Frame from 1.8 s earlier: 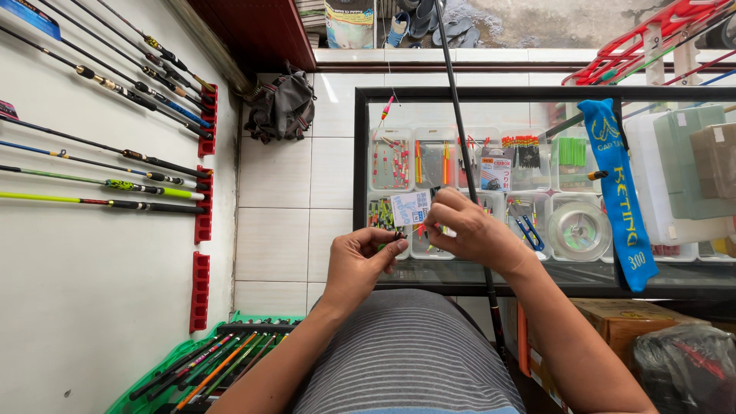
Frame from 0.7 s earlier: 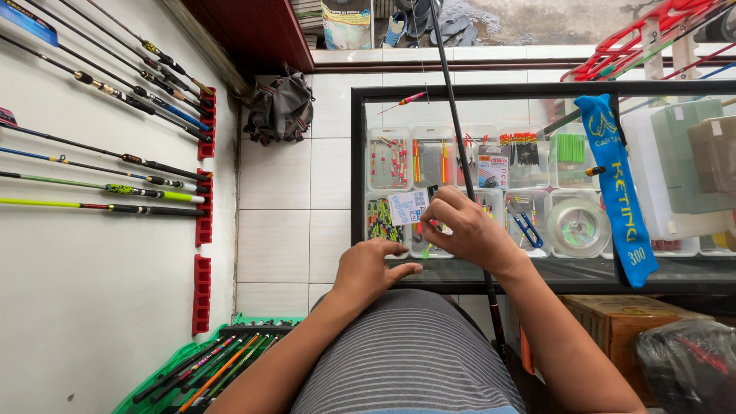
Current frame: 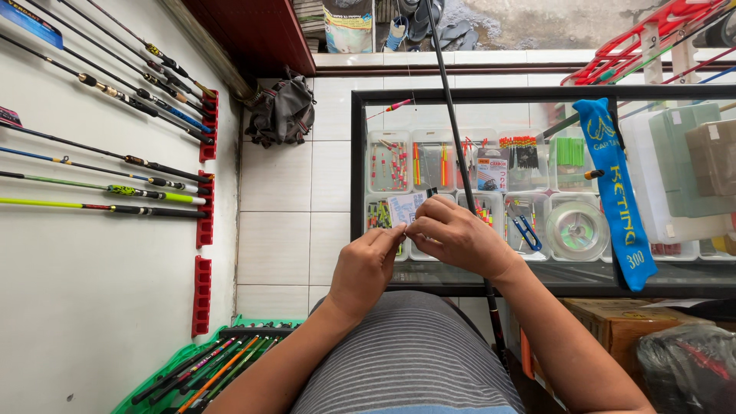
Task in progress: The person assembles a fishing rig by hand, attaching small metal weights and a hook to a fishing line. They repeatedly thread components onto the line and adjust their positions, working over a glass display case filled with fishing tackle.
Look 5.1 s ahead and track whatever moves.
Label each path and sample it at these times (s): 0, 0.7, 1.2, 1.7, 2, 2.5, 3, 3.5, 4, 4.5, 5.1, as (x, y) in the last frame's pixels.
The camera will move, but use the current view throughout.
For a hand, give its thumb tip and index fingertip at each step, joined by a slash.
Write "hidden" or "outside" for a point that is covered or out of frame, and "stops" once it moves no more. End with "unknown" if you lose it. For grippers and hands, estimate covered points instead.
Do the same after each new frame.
fishing line with red float: (398, 105) (395, 108) (381, 111) (383, 106) (379, 105) (382, 114) (377, 86) (381, 88) (389, 90) stops
left hand: (401, 239)/(407, 228) (403, 256)/(415, 248) (409, 264)/(418, 261) (407, 272)/(424, 266) (411, 271)/(424, 264) (413, 270)/(425, 265) (406, 270)/(419, 266) (408, 274)/(419, 270) (409, 278)/(422, 273) (416, 281)/(420, 276) (409, 279)/(421, 273)
right hand: (412, 232)/(413, 234) (419, 172)/(417, 178) (416, 143)/(410, 125) (396, 89)/(394, 94) (390, 90)/(391, 95) (390, 92)/(393, 106) (393, 89)/(392, 95) (389, 91)/(390, 98) (398, 117)/(395, 125) (398, 118)/(394, 126) (410, 167)/(405, 165)

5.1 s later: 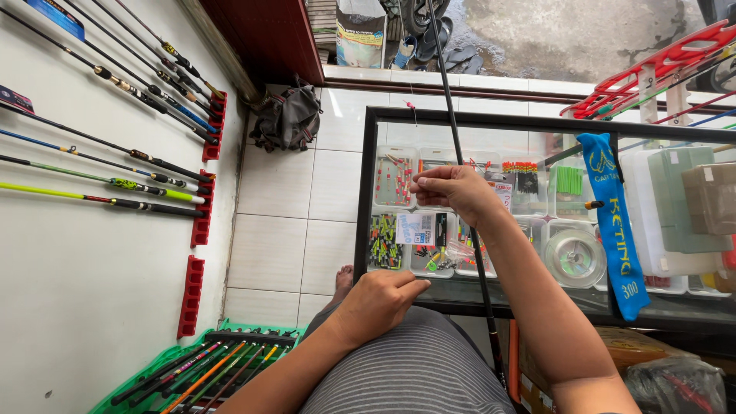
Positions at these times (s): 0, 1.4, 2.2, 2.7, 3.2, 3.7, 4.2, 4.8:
small clear bag of metal weights: (459, 251) hidden (423, 274) (419, 278) (423, 275) (425, 275) (424, 266) (426, 268)
left hand: (414, 292)/(426, 287) (396, 251)/(392, 264) (418, 266)/(385, 276) (419, 263)/(388, 279) (423, 273)/(402, 287) (401, 261)/(394, 269) (410, 261)/(378, 269) (422, 268)/(385, 275)
right hand: (420, 182)/(415, 180) (457, 266)/(459, 266) (421, 283)/(423, 271) (423, 274)/(421, 272) (422, 275)/(421, 278) (425, 272)/(433, 270) (437, 276)/(439, 269) (433, 275)/(431, 267)

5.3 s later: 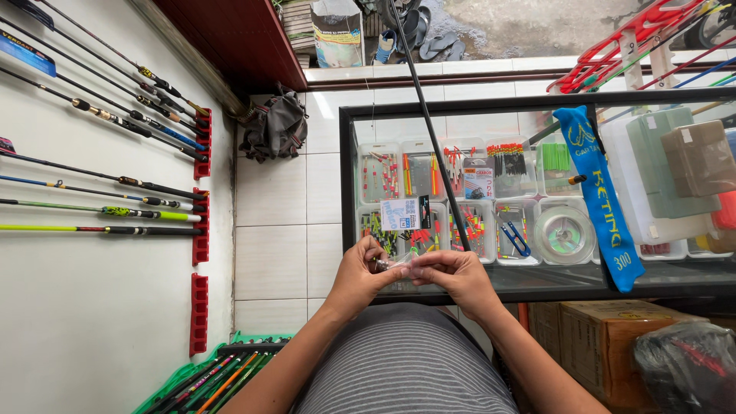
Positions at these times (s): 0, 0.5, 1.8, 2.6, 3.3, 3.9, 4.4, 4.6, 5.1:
small clear bag of metal weights: (397, 266) (390, 264) (384, 256) stops
left hand: (404, 268)/(369, 260) (403, 264)/(369, 264) (367, 241)/(377, 258) (409, 252)/(370, 266) (409, 268)/(374, 277) (369, 244)/(349, 238) (373, 243)/(354, 235) (376, 244)/(355, 238) (384, 251)/(367, 245)
right hand: (414, 274)/(414, 264) (409, 272)/(410, 265) (423, 250)/(424, 247) (410, 262)/(391, 230) (379, 243)/(361, 239) (392, 240)/(388, 239) (394, 249)/(394, 245) (400, 247)/(398, 243) (401, 249)/(402, 245)

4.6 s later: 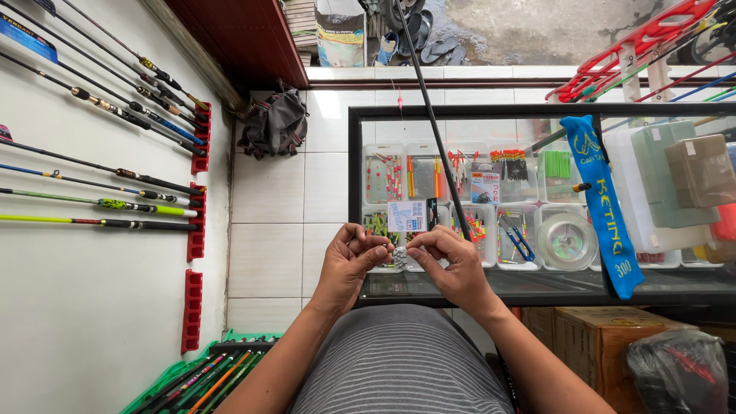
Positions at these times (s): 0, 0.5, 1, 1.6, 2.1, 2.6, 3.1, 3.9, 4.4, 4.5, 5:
left hand: (383, 246)/(363, 239) (392, 253)/(374, 246) (391, 252)/(373, 245) (391, 254)/(372, 247) (390, 254)/(373, 247) (391, 255)/(374, 248) (391, 254)/(375, 244) (394, 264)/(382, 256) (400, 307)/(409, 310) (405, 315)/(415, 319) (413, 310)/(425, 315)
right hand: (409, 250)/(408, 246) (412, 252)/(413, 247) (414, 252)/(418, 248) (411, 254)/(414, 248) (412, 254)/(414, 249) (410, 256)/(412, 251) (406, 255)/(411, 251) (399, 264)/(399, 262) (406, 217)/(408, 213) (407, 199)/(409, 193) (413, 180)/(406, 164)

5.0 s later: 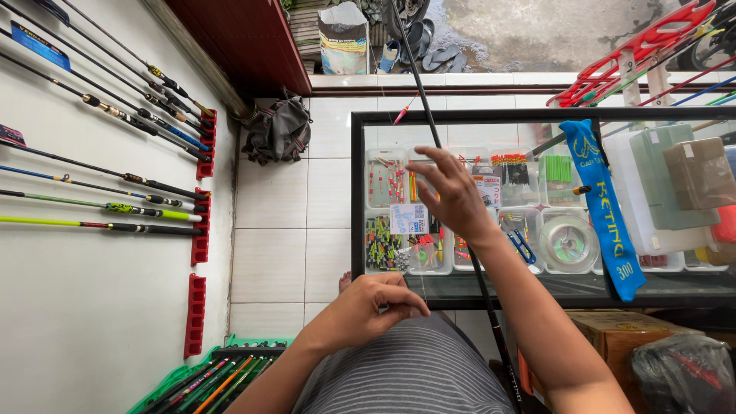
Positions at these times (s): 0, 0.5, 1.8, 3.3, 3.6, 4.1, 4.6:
fishing line with red float: (401, 115) (403, 123) (412, 122) (411, 132) stops
left hand: (417, 310)/(428, 315) (406, 245)/(413, 238) (408, 239)/(405, 234) (412, 250)/(407, 244) (414, 251)/(411, 243) (415, 254)/(412, 245) (416, 258)/(406, 248)
right hand: (416, 183)/(409, 168) (431, 261)/(424, 252) (437, 249)/(437, 247) (423, 262)/(429, 264) (425, 263)/(430, 265) (425, 263)/(429, 266) (417, 256)/(417, 249)

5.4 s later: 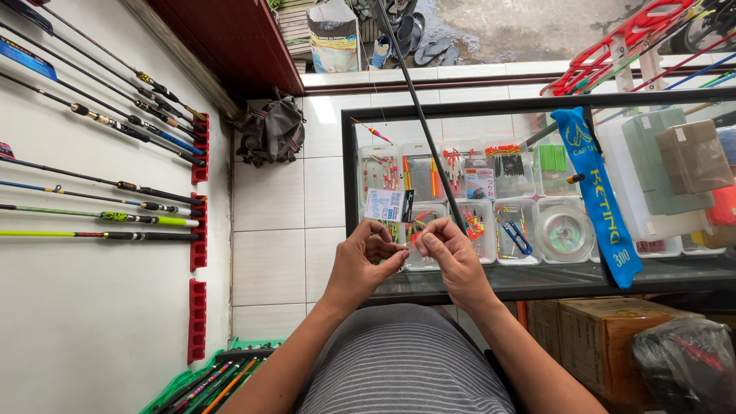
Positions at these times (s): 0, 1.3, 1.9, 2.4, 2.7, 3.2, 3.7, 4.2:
fishing line with red float: (377, 133) (377, 133) (390, 130) (396, 126) (396, 123) (421, 111) (393, 130) (362, 136)
left hand: (406, 255)/(389, 242) (404, 263)/(396, 238) (395, 262)/(391, 243) (395, 267)/(395, 254) (390, 272)/(393, 261) (404, 263)/(397, 245) (418, 264)/(425, 246) (403, 279)/(422, 271)
right hand: (427, 232)/(423, 234) (422, 247)/(418, 245) (433, 232)/(435, 235) (441, 229)/(441, 232) (442, 228)/(442, 230) (456, 226)/(458, 225) (430, 248)/(430, 249) (414, 236)/(415, 239)

